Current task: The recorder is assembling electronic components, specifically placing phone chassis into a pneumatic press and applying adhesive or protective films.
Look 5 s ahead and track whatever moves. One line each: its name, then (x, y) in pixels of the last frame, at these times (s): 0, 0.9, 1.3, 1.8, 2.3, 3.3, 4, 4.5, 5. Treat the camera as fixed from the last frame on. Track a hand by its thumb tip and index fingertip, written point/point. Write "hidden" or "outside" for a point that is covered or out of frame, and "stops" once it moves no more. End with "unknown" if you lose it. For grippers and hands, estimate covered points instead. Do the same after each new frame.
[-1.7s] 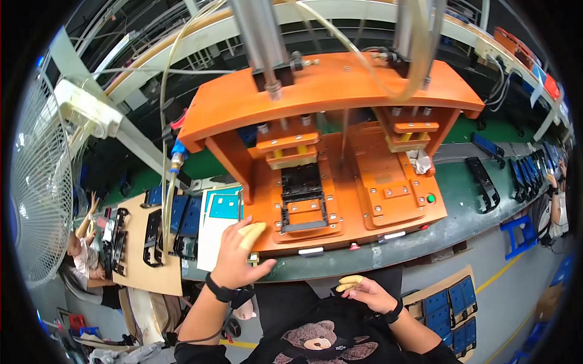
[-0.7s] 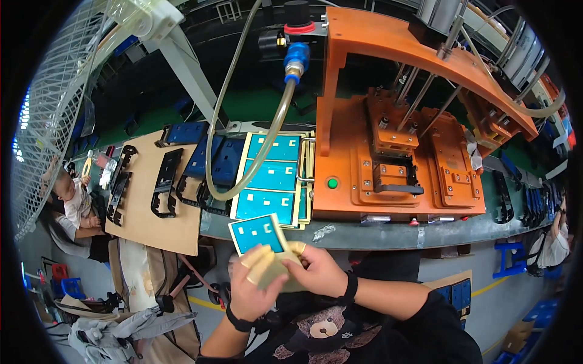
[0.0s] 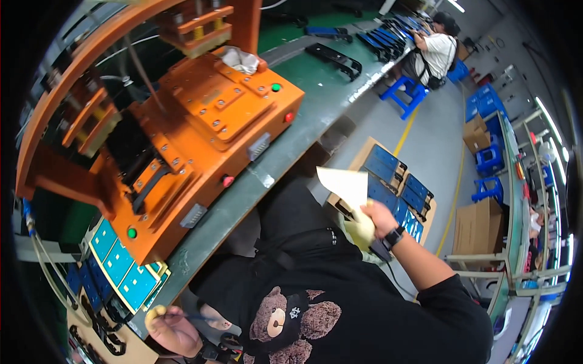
black phone chassis: (135, 159) (135, 159) (133, 166) (285, 114) (332, 61) (257, 79) hidden hidden hidden
blue film-covered panel: (189, 318) (218, 297) (206, 285) (146, 205) (139, 170) (133, 163) (133, 163) (133, 163) hidden
black phone chassis: (333, 60) (333, 60) (333, 60) (333, 60) (333, 60) (333, 60) (343, 56) (189, 174) (145, 174)
left hand: (154, 325)/(156, 309) (208, 306)/(201, 296) (182, 294)/(176, 286) (116, 188)/(114, 176) (122, 163)/(110, 144) (138, 227)/(114, 202) (154, 243)/(119, 230) (239, 253)/(204, 209) (155, 229)/(139, 176)
right hand: (360, 203)/(353, 203) (368, 217)/(371, 221) (186, 208)/(163, 182) (360, 77)/(348, 75) (375, 84)/(367, 78) (236, 52)/(240, 61) (352, 71)/(348, 62) (243, 186)/(197, 206) (317, 176)/(292, 175)

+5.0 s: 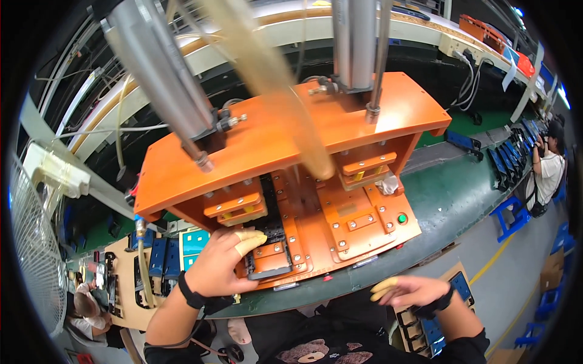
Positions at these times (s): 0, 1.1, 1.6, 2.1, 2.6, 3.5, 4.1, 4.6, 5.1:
black phone chassis: (266, 238) (261, 249) (261, 249) (266, 238) (471, 187) hidden hidden hidden hidden
black phone chassis: hidden (432, 162) (434, 201) stops
left hand: (253, 279)/(261, 241) (235, 297)/(220, 275) (228, 286)/(222, 272) (227, 277)/(229, 265) (225, 282)/(221, 270) (224, 280)/(224, 266) (207, 318)/(196, 308) (194, 332)/(186, 324) (138, 343)/(136, 337)
right hand: (393, 300)/(376, 288) (429, 175)/(441, 155) (355, 273)/(359, 248) (303, 272)/(280, 259) (502, 207)/(498, 204) (372, 123)/(366, 124) (440, 151)/(439, 158) (340, 337)/(348, 336) (245, 333)/(248, 334)

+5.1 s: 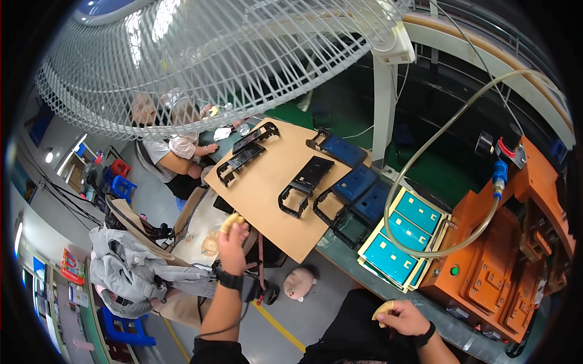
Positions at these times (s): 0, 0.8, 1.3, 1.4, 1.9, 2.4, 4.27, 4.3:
phone chassis with blue panel: hidden hidden hidden hidden hidden (190, 147) (370, 302) (372, 302)
left hand: (236, 224)/(238, 217) (180, 171)/(187, 167) (190, 181)/(196, 176) (200, 191)/(205, 188) (217, 229)/(228, 224) (210, 210)/(214, 206) (341, 300)/(402, 297) (347, 302)/(404, 299)
right hand: (378, 319)/(375, 320) (397, 295)/(390, 299) (399, 291)/(392, 294) (399, 292)/(391, 294) (398, 293)/(390, 295) (400, 293)/(394, 295) (390, 358)/(396, 343) (391, 359)/(397, 344)

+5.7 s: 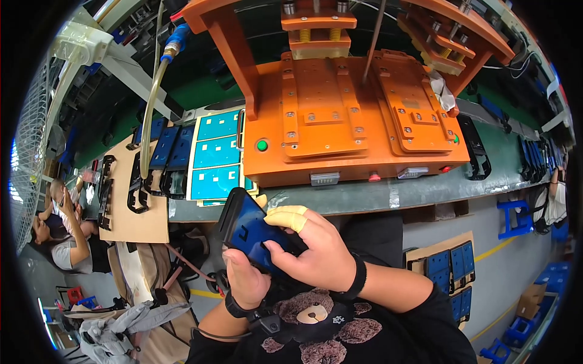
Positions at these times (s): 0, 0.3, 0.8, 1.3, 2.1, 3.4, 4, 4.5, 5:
phone chassis with blue panel: (256, 233) (252, 233) (250, 233) (249, 235) (251, 236) (251, 251) (257, 255) (253, 255) (261, 257)
left hand: (221, 254)/(253, 214) (223, 253)/(254, 216) (228, 248)/(259, 212) (224, 245)/(261, 211) (222, 231)/(264, 208) (209, 241)/(268, 208) (220, 253)/(271, 212) (224, 256)/(271, 213) (239, 252)/(279, 214)
right hand: (274, 245)/(272, 219) (275, 244)/(272, 220) (276, 241)/(271, 215) (281, 247)/(275, 216) (284, 244)/(279, 215) (291, 258)/(290, 219) (285, 238)/(291, 196) (282, 240)/(287, 194) (288, 240)/(292, 192)

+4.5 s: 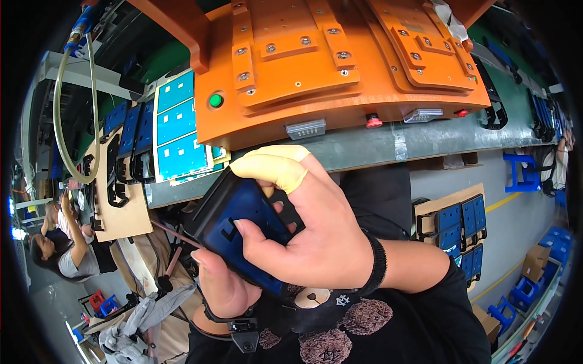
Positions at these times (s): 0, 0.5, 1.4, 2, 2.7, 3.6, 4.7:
phone chassis with blue panel: (242, 228) (246, 230) (246, 229) (247, 228) (246, 229) (246, 228) (273, 221)
left hand: (179, 262)/(230, 192) (193, 256)/(247, 189) (196, 252)/(243, 187) (204, 250)/(242, 187) (210, 251)/(246, 190) (213, 248)/(250, 190) (232, 227)/(276, 189)
right hand: (251, 225)/(242, 164) (259, 225)/(248, 160) (256, 217)/(250, 160) (255, 219)/(254, 166) (260, 214)/(255, 161) (262, 215)/(258, 163) (278, 205)/(288, 154)

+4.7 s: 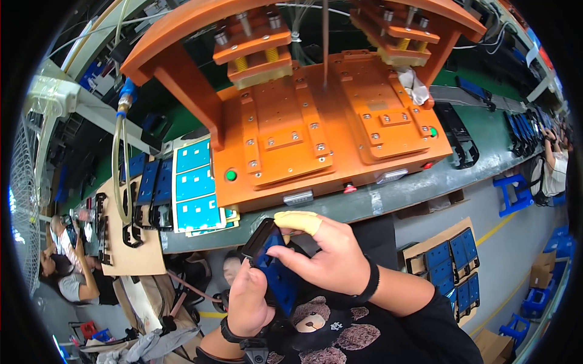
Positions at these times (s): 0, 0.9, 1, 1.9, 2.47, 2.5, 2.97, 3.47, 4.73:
phone chassis with blue panel: (272, 264) (264, 266) (264, 265) (265, 262) (261, 263) (261, 263) (256, 257) (254, 256) (286, 258)
left hand: (244, 267)/(275, 243) (240, 271)/(272, 244) (242, 270)/(272, 243) (255, 281)/(264, 241) (245, 282)/(262, 243) (245, 282)/(260, 243) (247, 277)/(258, 240) (242, 275)/(262, 240) (248, 263)/(239, 252)
right hand: (276, 253)/(282, 219) (271, 252)/(273, 219) (272, 251)/(273, 219) (275, 253)/(273, 236) (268, 260)/(269, 234) (267, 260)/(268, 233) (268, 255)/(268, 237) (271, 254)/(268, 240) (302, 248)/(289, 234)

